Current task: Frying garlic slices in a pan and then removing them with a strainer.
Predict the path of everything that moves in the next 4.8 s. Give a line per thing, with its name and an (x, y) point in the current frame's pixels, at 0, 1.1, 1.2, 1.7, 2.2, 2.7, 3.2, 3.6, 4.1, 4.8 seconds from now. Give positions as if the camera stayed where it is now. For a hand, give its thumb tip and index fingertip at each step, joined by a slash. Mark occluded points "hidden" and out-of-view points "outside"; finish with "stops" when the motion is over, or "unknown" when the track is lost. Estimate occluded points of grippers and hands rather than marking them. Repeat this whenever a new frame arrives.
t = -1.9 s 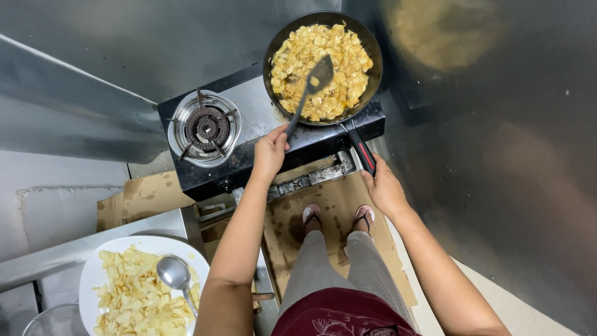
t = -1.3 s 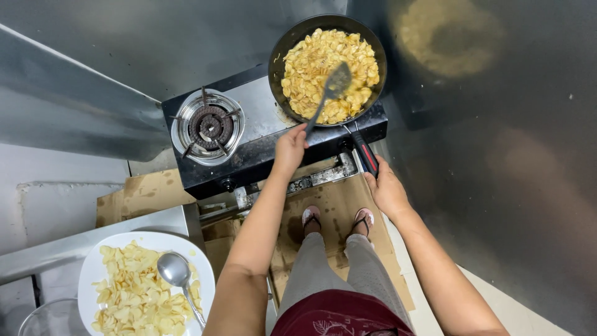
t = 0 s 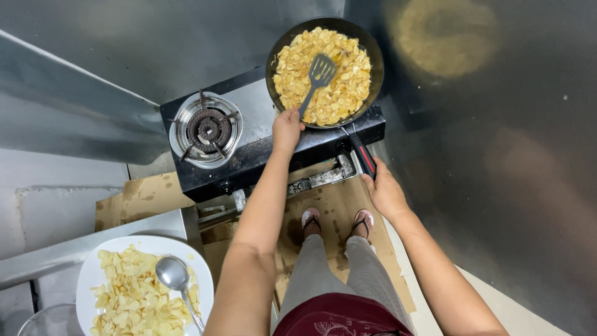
black slotted spatula: (313, 86) (318, 101) (314, 90) (312, 110) (291, 85) (300, 81) (319, 70) (311, 89) (323, 58) (316, 88)
left hand: (298, 114)/(300, 111) (302, 126)/(304, 121) (302, 125)/(303, 118) (283, 137)/(287, 131) (277, 115)/(279, 110) (289, 113)/(287, 104) (308, 92)/(306, 90) (296, 103)/(294, 103) (310, 81)/(307, 80) (304, 102)/(303, 102)

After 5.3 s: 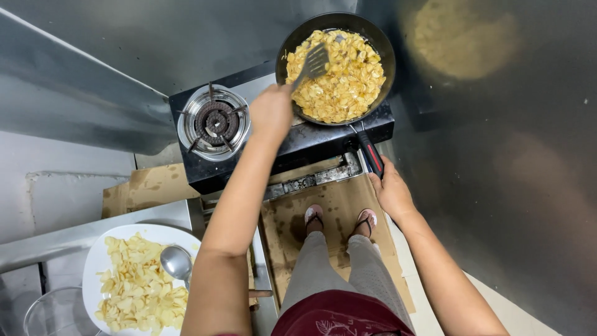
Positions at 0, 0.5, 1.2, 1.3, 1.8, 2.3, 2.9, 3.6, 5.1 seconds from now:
black slotted spatula: (307, 73) (305, 99) (306, 100) (306, 100) (301, 94) (327, 80) (320, 98) (315, 99) (279, 77)
left hand: (286, 97)/(289, 94) (280, 119)/(280, 114) (281, 118)/(282, 114) (283, 119)/(283, 115) (282, 111)/(280, 108) (297, 104)/(297, 100) (298, 120)/(299, 115) (296, 113)/(297, 111) (268, 99)/(270, 102)

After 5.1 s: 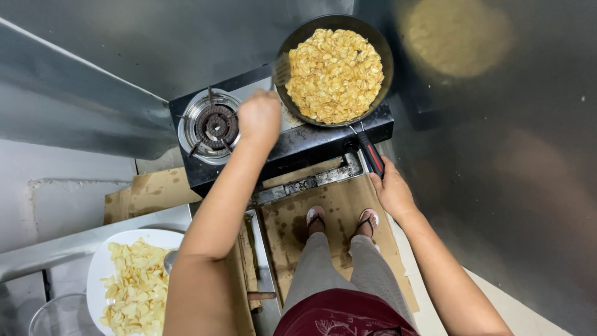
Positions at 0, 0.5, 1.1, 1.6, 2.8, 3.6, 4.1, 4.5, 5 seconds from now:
black slotted spatula: (278, 79) (304, 95) (308, 83) (288, 78) (319, 85) (301, 78) (296, 63) (306, 90) (331, 85)
left hand: (268, 101)/(270, 104) (292, 115)/(290, 111) (283, 123)/(288, 115) (277, 97)/(274, 91) (292, 129)/(295, 120) (279, 137)/(282, 123) (295, 142)/(291, 128) (309, 152)/(304, 139) (318, 135)/(318, 132)
right hand: (371, 173)/(381, 157) (371, 173)/(382, 158) (371, 174)/(382, 158) (371, 173)/(382, 157) (371, 174)/(381, 157) (373, 177)/(388, 159) (393, 185)/(400, 163) (376, 191)/(382, 166) (357, 176)/(360, 157)

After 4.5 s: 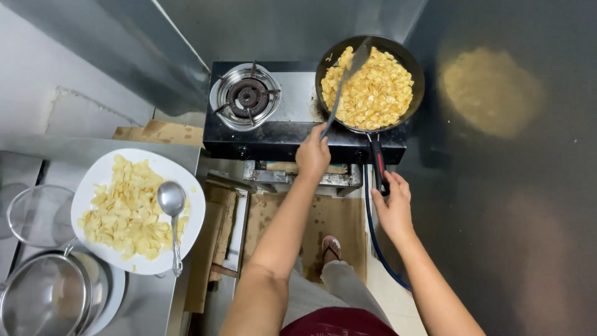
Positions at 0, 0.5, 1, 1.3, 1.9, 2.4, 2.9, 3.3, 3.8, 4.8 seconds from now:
black slotted spatula: (343, 81) (366, 86) (371, 104) (282, 132) outside outside outside stops
white plate of raw garlic slices: (138, 211) (138, 211) (138, 211) (138, 211) (138, 211) (160, 192) (160, 182) (170, 177) (176, 172) (143, 199)
flat mesh skimmer with metal handle: (44, 216) (44, 216) (44, 216) (44, 216) (44, 216) (44, 216) (44, 216) (44, 216) (44, 216) (3, 155)
mesh strainer with black handle: (44, 297) (44, 297) (44, 297) (44, 297) (44, 297) (44, 297) (62, 287) (73, 283) stops
left hand: (325, 139)/(325, 125) (339, 127)/(339, 126) (358, 129)/(353, 113) (292, 175)/(276, 149) outside outside outside (129, 321)/(121, 309) (160, 231)/(134, 229) (100, 255)/(85, 241)
right hand: (373, 191)/(386, 172) (361, 170)/(369, 157) (375, 130)/(353, 130) (310, 155)/(295, 165) outside/(102, 333) (198, 200)/(209, 176) (194, 168)/(199, 166) (212, 167)/(210, 162) (225, 160)/(229, 153) (204, 189)/(206, 182)

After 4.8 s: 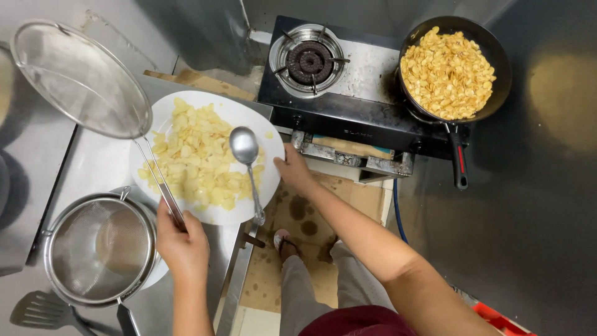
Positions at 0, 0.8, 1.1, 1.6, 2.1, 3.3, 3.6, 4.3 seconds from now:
flat mesh skimmer with metal handle: (84, 80) (319, 123) (316, 144) (305, 152) (323, 151) (98, 40) (451, 12) (444, 43)
mesh strainer with black handle: (99, 250) (99, 250) (99, 250) (99, 250) (99, 250) (230, 141) (454, 128) (513, 146)
left hand: (184, 214)/(167, 197) (324, 218)/(322, 209) (322, 222)/(321, 212) (313, 223)/(313, 214) (319, 226)/(316, 215) (204, 230)/(201, 215) (361, 112)/(374, 74) (407, 70)/(397, 76)
right hand: (276, 158)/(276, 150) (413, 152)/(424, 149) (419, 150)/(424, 149) (420, 147)/(424, 147) (410, 156)/(428, 154) (286, 247)/(279, 204) (450, 219)/(442, 207) (498, 223)/(487, 213)

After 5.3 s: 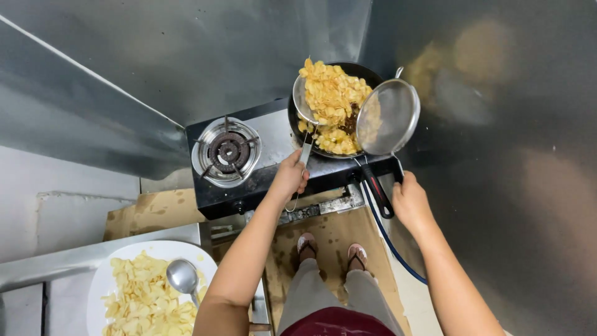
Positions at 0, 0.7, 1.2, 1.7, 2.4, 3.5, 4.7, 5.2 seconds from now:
flat mesh skimmer with metal handle: (317, 98) (345, 88) (364, 97) (361, 89) (311, 80) (323, 105) (335, 73) (363, 92)
mesh strainer with black handle: (387, 117) (358, 104) (359, 104) (360, 106) (382, 105) (394, 120) (359, 105) (354, 102)
golden fried garlic slices: (332, 99) (353, 107) (355, 111) (357, 112) (378, 107) (393, 120) (354, 106) (351, 105)
left hand: (301, 162)/(298, 153) (311, 186)/(311, 154) (307, 188)/(315, 153) (304, 184)/(313, 148) (289, 139)/(283, 121) (310, 166)/(309, 155) (289, 172)/(292, 141) (299, 189)/(307, 154)
right hand: (397, 183)/(399, 177) (367, 163)/(362, 156) (369, 166)/(364, 158) (372, 168)/(366, 164) (394, 171)/(388, 167) (410, 190)/(403, 188) (375, 172)/(370, 163) (371, 169)/(366, 159)

